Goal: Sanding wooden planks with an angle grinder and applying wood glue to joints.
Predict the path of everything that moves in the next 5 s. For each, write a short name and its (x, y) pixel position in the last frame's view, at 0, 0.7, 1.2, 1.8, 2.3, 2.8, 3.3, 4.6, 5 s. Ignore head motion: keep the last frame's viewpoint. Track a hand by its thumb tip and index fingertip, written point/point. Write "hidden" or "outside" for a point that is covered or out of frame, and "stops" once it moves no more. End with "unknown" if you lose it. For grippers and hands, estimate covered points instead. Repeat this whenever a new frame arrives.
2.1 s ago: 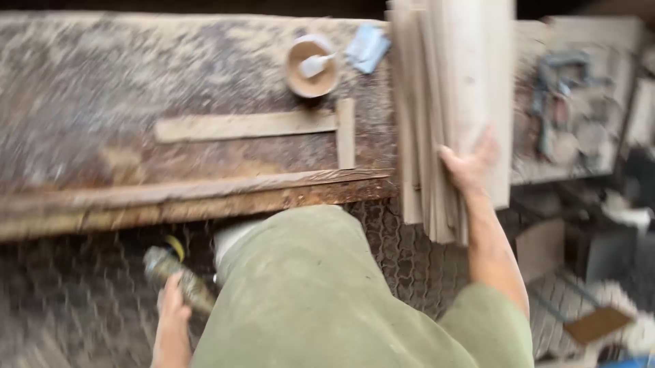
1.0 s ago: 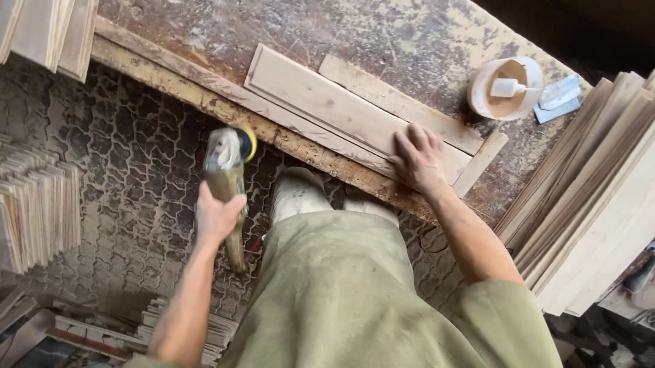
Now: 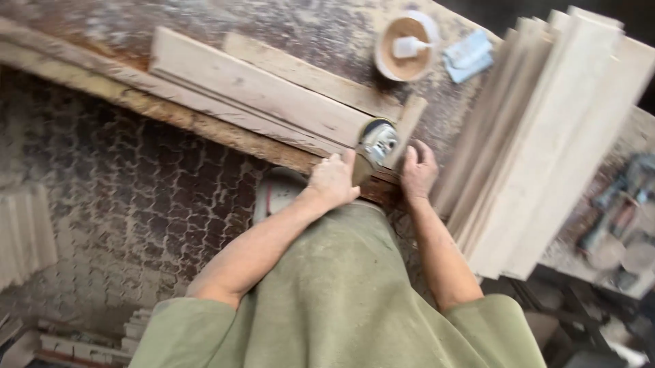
angle grinder with yellow sanding pad: (366, 164) (282, 139) (345, 156) (363, 164) (189, 106) (291, 134) (227, 128) (191, 129) (188, 109)
left hand: (354, 187)/(343, 155) (291, 166)/(262, 138) (347, 185)/(330, 159) (356, 190)/(342, 160) (212, 131)/(174, 110) (293, 164)/(268, 134) (239, 152)/(205, 127) (203, 155)/(173, 130) (209, 134)/(175, 114)
right hand: (408, 148)/(414, 140) (407, 132)/(407, 136) (410, 131)/(408, 136) (407, 131)/(407, 136) (388, 132)/(412, 139) (390, 128)/(408, 137) stops

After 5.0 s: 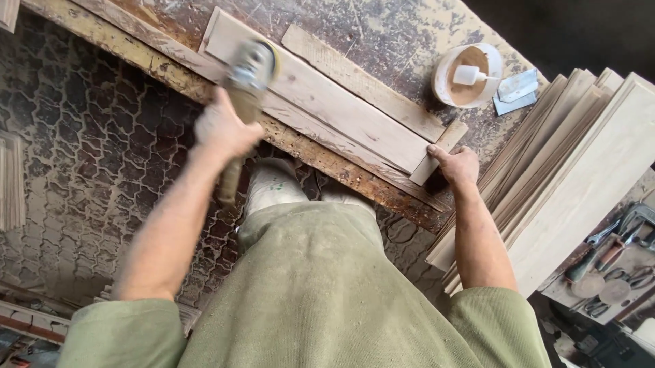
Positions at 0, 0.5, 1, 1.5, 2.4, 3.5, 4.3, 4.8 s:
angle grinder with yellow sanding pad: (243, 100) (350, 162) (113, 116) (173, 198) (177, 165) (218, 202) (167, 180) (243, 90)
pale wooden plank: (315, 92) (315, 92) (312, 86) (279, 65) hidden hidden hidden hidden
pale wooden plank: (578, 189) (578, 189) (578, 189) (578, 189) (578, 189) (382, 144) (323, 97) (341, 106)
left hand: (258, 129)/(227, 101) (334, 186)/(327, 158) (136, 133)/(108, 117) (176, 196)/(179, 199) (187, 168)/(194, 174) (230, 205)/(217, 207) (189, 190)/(166, 178) (261, 111)/(230, 86)
right hand: (427, 151)/(446, 163) (439, 145)/(447, 151) (328, 112)/(355, 88) (302, 73)/(319, 72) (219, 85)/(211, 65) (397, 201)/(420, 168) (373, 151)/(381, 126) (398, 177)/(409, 162)

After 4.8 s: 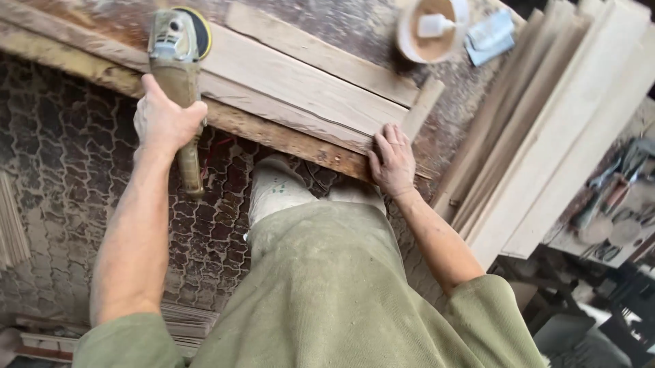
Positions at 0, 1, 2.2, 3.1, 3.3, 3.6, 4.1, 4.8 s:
angle grinder with yellow sanding pad: (178, 84) (183, 87) (200, 114) (174, 117) (113, 126) (136, 195) (171, 200) (184, 191)
pale wooden plank: (292, 82) (283, 83) (283, 83) (287, 83) (295, 89) (303, 91) outside hidden
left hand: (204, 104)/(164, 81) (206, 117)/(172, 87) (225, 143)/(181, 118) (195, 137)/(161, 118) (137, 142)/(101, 127) (149, 196)/(137, 193) (176, 200)/(183, 202) unknown
right hand: (366, 148)/(375, 131) (401, 117)/(415, 129) (396, 113)/(418, 126) (319, 99)/(329, 86) (245, 82)/(247, 45) (262, 74)/(278, 56) outside (194, 78)/(180, 58)

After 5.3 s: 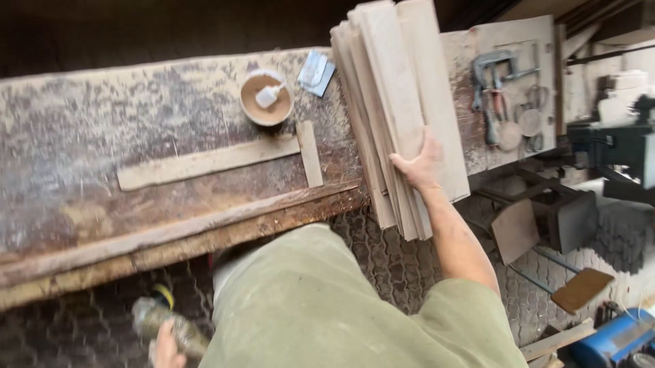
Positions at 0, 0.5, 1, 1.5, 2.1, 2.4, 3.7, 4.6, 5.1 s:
angle grinder with yellow sanding pad: (169, 327) (193, 326) (159, 362) (65, 265) (258, 204) (212, 218) (6, 285) (59, 295) (59, 295)
pale wooden plank: (404, 112) (244, 189) (165, 199) (178, 201) (181, 194) stops
small white glue bottle: (267, 97) (267, 97) (267, 97) (267, 97) (267, 97) (267, 97) (267, 97) (289, 167) (301, 204)
left hand: (167, 318)/(170, 325) (210, 324)/(201, 335) (180, 352)/(167, 365) (96, 272)/(54, 281) (268, 222)/(240, 208) (241, 224)/(198, 217) outside (217, 197)/(194, 186) (309, 210)/(296, 207)
right hand: (392, 156)/(428, 128) (280, 213)/(269, 183) (196, 216)/(179, 197) (282, 194)/(271, 182) (318, 176)/(319, 163) (258, 264)/(244, 240) (301, 245)/(305, 231) unknown

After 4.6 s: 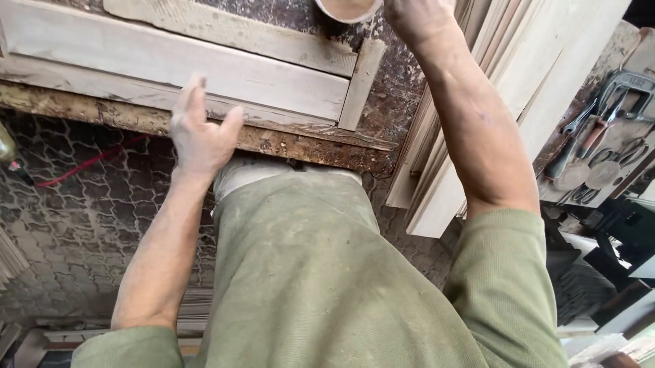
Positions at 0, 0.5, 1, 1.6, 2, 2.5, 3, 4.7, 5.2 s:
small white glue bottle: (337, 105) (331, 157) (320, 134) (315, 134) (305, 133) (316, 139) (320, 146) (256, 124) (244, 91)
folded light blue sandpaper: outside outside outside outside outside outside outside outside (396, 61)
left hand: (234, 107)/(209, 80) (338, 169)/(325, 156) (334, 139)/(314, 141) (327, 138)/(308, 141) (316, 138)/(298, 142) (324, 144)/(310, 147) (324, 151)/(315, 151) (266, 129)/(259, 120) (257, 91)/(245, 89)

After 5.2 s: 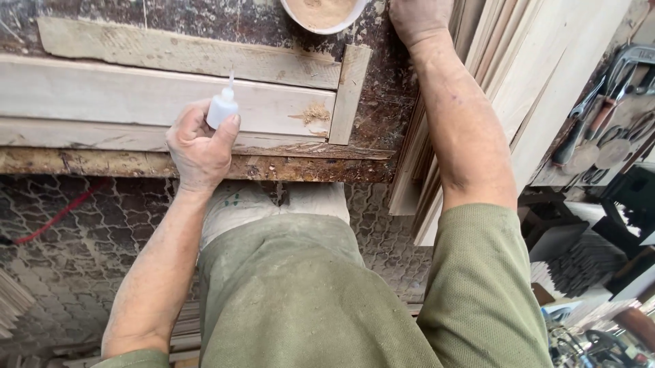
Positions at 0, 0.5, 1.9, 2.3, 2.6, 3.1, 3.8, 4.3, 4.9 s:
small white glue bottle: (222, 110) (213, 79) (221, 78) (219, 81) (209, 78) (213, 83) (221, 83) (292, 142) (299, 138)
folded light blue sandpaper: (387, 60) (365, 126) (320, 126) (314, 127) (286, 132) (307, 97) (313, 109) (372, 132) (373, 127)
left hand: (236, 113)/(223, 111) (230, 91)/(215, 82) (231, 86)/(217, 91) (233, 87)/(215, 91) (228, 87)/(207, 77) (230, 93)/(210, 86) (234, 92)/(215, 92) (306, 148)/(282, 156) (312, 142)/(289, 155)
right hand: outside (323, 162)/(353, 122) (315, 143)/(311, 121) (303, 144)/(305, 120) (274, 155)/(270, 126) (297, 117)/(298, 89) (309, 130)/(305, 102) (358, 153)/(366, 129) (353, 149)/(366, 123)

